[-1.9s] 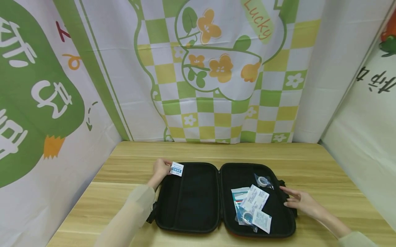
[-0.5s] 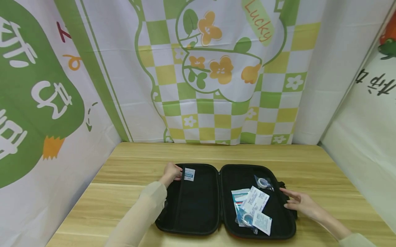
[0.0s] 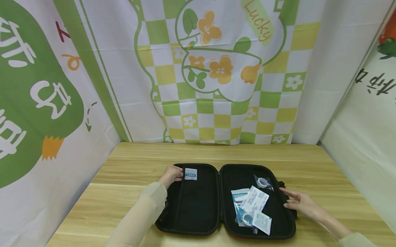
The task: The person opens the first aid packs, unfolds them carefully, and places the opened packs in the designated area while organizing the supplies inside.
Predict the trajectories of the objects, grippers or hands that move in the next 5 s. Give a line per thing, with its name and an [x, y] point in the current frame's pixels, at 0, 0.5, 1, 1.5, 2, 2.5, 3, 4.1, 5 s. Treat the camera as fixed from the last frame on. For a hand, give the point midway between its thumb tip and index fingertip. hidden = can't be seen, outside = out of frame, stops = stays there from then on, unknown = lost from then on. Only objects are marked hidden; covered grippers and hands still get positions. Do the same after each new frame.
small white and blue wipe packet: [262, 222] [262, 222] [262, 222] [262, 222] [262, 222] [262, 222] [262, 223] [262, 218] [250, 203]
left hand: [186, 172] [185, 170] [191, 165] [215, 176] [239, 195] [255, 207] [263, 219] [264, 218] [249, 195]

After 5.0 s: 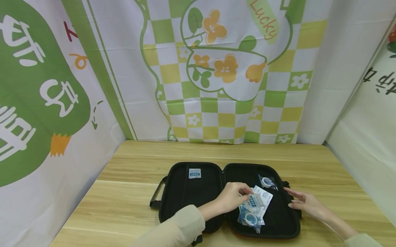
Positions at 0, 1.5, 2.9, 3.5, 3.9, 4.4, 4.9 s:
small white and blue wipe packet: [254, 202] [207, 182] [175, 181] [179, 182] [185, 183] stops
left hand: [253, 194] [203, 178] [173, 177] [178, 178] [181, 182] [184, 184] [184, 184]

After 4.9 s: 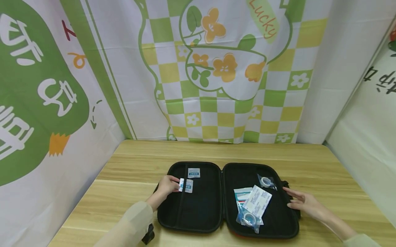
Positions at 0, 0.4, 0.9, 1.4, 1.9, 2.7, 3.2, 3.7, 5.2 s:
left hand: [183, 184] [186, 183] [187, 182] [188, 182] [188, 177] [214, 186] [234, 198] [245, 209] [249, 219]

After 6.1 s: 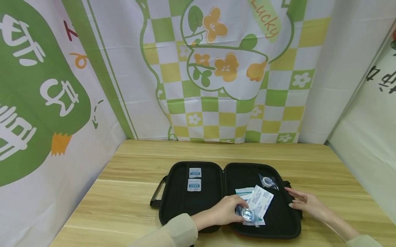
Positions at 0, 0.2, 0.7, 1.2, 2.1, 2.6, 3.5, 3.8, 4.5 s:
tape roll in clear wrapper: [247, 215] [244, 213] [236, 206] [224, 203] [193, 196] [181, 194] [174, 193] [175, 194] [179, 196]
left hand: [248, 213] [246, 211] [236, 206] [225, 203] [195, 196] [183, 194] [176, 192] [178, 193] [181, 194]

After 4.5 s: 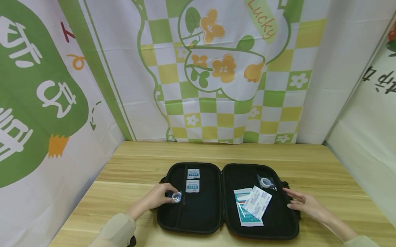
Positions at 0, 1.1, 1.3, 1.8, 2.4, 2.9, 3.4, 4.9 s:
tape roll in clear wrapper: [177, 197] [183, 197] [186, 198] [192, 198] stops
left hand: [179, 195] [181, 196] [182, 197] [186, 196] [187, 194] [184, 184] [202, 177] [265, 175]

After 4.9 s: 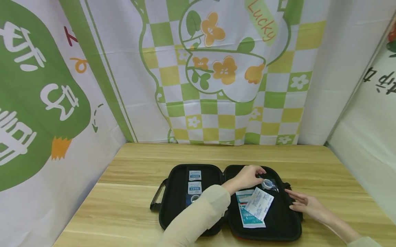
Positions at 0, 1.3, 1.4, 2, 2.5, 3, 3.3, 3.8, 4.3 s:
tape roll in clear wrapper: [267, 184] [267, 184] [267, 184] [267, 184] [264, 185] [257, 183] [249, 180] [230, 182] [213, 183]
left hand: [267, 176] [265, 185] [266, 186] [267, 184] [265, 185] [258, 182] [249, 180] [231, 182] [214, 183]

